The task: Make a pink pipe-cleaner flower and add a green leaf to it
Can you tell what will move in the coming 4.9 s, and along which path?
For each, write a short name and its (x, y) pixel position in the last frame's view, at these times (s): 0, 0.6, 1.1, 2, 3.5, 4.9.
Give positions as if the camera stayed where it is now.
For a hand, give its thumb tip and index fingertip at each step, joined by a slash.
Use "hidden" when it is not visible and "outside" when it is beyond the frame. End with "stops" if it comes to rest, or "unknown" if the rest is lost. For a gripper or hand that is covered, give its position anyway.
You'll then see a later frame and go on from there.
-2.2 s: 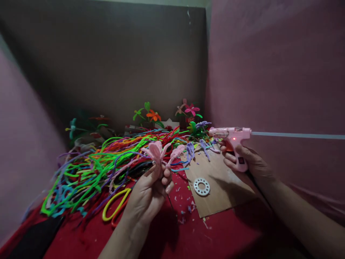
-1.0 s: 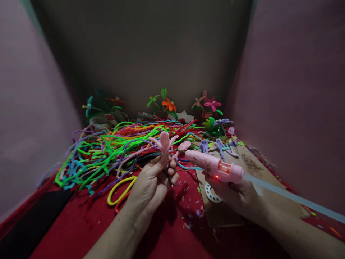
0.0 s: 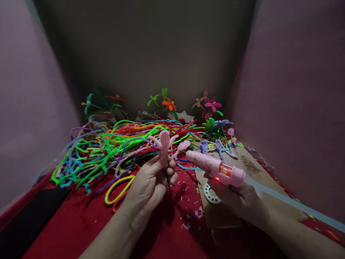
pink pipe-cleaner flower: (166, 145) (166, 145) (166, 145) (171, 146) (192, 173) (192, 168)
pink hot glue gun: (218, 169) (217, 169) (228, 176) hidden (285, 178) (285, 178)
left hand: (169, 157)/(170, 158) (170, 157)/(170, 158) (168, 153)/(168, 156) (174, 160)/(175, 164) (194, 189)/(185, 189) (192, 184)/(190, 185)
right hand: (209, 181)/(197, 156) (210, 184)/(199, 158) (226, 178)/(215, 162) (230, 172)/(221, 170) (216, 188)/(217, 188) (204, 189)/(205, 197)

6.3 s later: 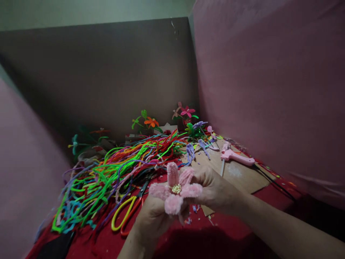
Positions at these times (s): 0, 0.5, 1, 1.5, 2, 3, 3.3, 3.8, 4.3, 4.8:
pink pipe-cleaner flower: (176, 189) (177, 168) (177, 162) (174, 164) (176, 164) (176, 164) (178, 166) (174, 163) (172, 166) (180, 176)
left hand: (184, 204)/(184, 204) (177, 181)/(179, 178) (177, 185)/(175, 167) (170, 186)/(170, 166) (176, 179)/(176, 172) (174, 182)/(177, 169) (173, 181)/(176, 169) (177, 179)/(180, 178) (172, 177)/(176, 176) (177, 185)/(176, 192)
right hand: (179, 197)/(182, 213) (177, 183)/(178, 188) (175, 175)/(173, 173) (169, 178)/(167, 180) (182, 173)/(179, 154) (178, 167)/(175, 165) (178, 172)/(173, 159) (178, 166)/(178, 173) (183, 173)/(185, 154) (192, 179)/(189, 181)

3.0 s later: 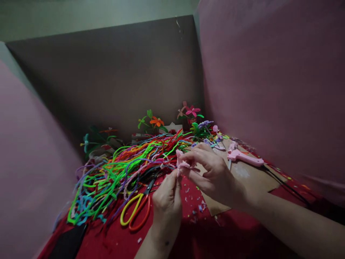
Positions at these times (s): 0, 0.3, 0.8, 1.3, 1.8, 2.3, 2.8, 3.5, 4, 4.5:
pink pipe-cleaner flower: (182, 163) (184, 164) (180, 161) (178, 164) (187, 175) (179, 173) (183, 168) (158, 159) (164, 160) (160, 160)
white tape roll with holes: hidden hidden hidden (209, 189) (209, 189) (209, 189) (209, 189) (209, 189) (197, 177) (180, 176)
left hand: (180, 180)/(182, 168) (179, 179)/(182, 168) (183, 177)/(185, 177) (178, 175)/(182, 175) (183, 184)/(182, 191) (179, 183)/(181, 199) (182, 178)/(185, 190) (164, 168)/(168, 177) (171, 169)/(172, 173) (168, 167)/(169, 171)
right hand: (185, 166)/(181, 163) (184, 171)/(180, 158) (184, 164)/(184, 172) (189, 172)/(191, 153) (199, 178)/(195, 179) (194, 178)/(192, 187) (188, 176)/(184, 177) (200, 185)/(196, 177) (200, 181)/(190, 164) (184, 178)/(173, 160)

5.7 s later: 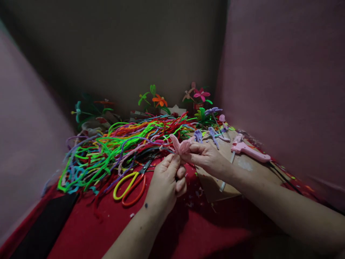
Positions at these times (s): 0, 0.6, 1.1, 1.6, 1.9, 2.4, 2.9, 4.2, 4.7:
pink pipe-cleaner flower: (182, 147) (185, 146) (187, 148) (189, 146) stops
left hand: (182, 154)/(182, 163) (187, 157)/(188, 164) (183, 157)/(185, 172) (193, 160)/(191, 166) (192, 165)/(187, 158) (186, 165)/(188, 161) (185, 163)/(183, 162) (186, 160)/(186, 168) (185, 161)/(187, 168)
right hand: (182, 155)/(184, 163) (183, 156)/(180, 159) (188, 161)/(188, 165) (189, 155)/(186, 160) (188, 155)/(189, 160) (186, 156)/(191, 163) (186, 159)/(186, 160) (189, 156)/(188, 159) (189, 155)/(186, 158)

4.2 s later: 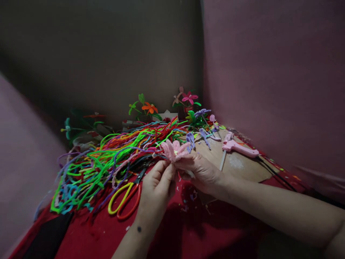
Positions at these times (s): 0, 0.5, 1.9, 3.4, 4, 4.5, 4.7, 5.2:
white tape roll with holes: (187, 173) hidden hidden (185, 164) hidden hidden hidden hidden
left hand: (174, 166)/(175, 174) (174, 168)/(176, 174) (176, 166)/(177, 176) (177, 169)/(179, 175) (178, 170)/(183, 180) (170, 162)/(167, 137) (174, 160)/(176, 162) (168, 166)/(163, 149)
right hand: (175, 163)/(176, 166) (175, 162)/(173, 165) (177, 168)/(175, 162) (178, 170)/(173, 164) (179, 163)/(178, 169) (180, 169)/(174, 174) (177, 170)/(171, 173) (176, 160)/(171, 165)

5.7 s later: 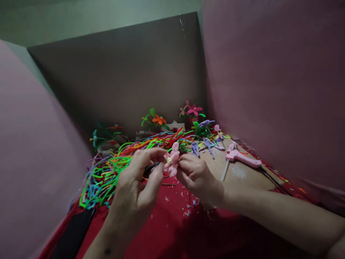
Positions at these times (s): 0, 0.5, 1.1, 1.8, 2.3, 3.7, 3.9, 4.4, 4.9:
pink pipe-cleaner flower: (172, 160) (170, 178) (170, 174) (170, 173) (175, 176) (175, 151) (177, 152) (175, 157) (172, 157)
left hand: (164, 166)/(171, 162) (171, 170)/(173, 181) (160, 155)/(163, 150) (178, 183)/(161, 147) (182, 191)/(177, 157) (182, 234)/(181, 196) (176, 168)/(173, 162) (173, 168)/(177, 168) (172, 164)/(174, 172)
right hand: (176, 169)/(177, 179) (172, 183)/(171, 189) (178, 183)/(176, 192) (178, 187)/(180, 192) (176, 193)/(176, 196) (177, 155)/(178, 169) (177, 157)/(174, 165) (172, 164)/(166, 162) (173, 164)/(171, 164)

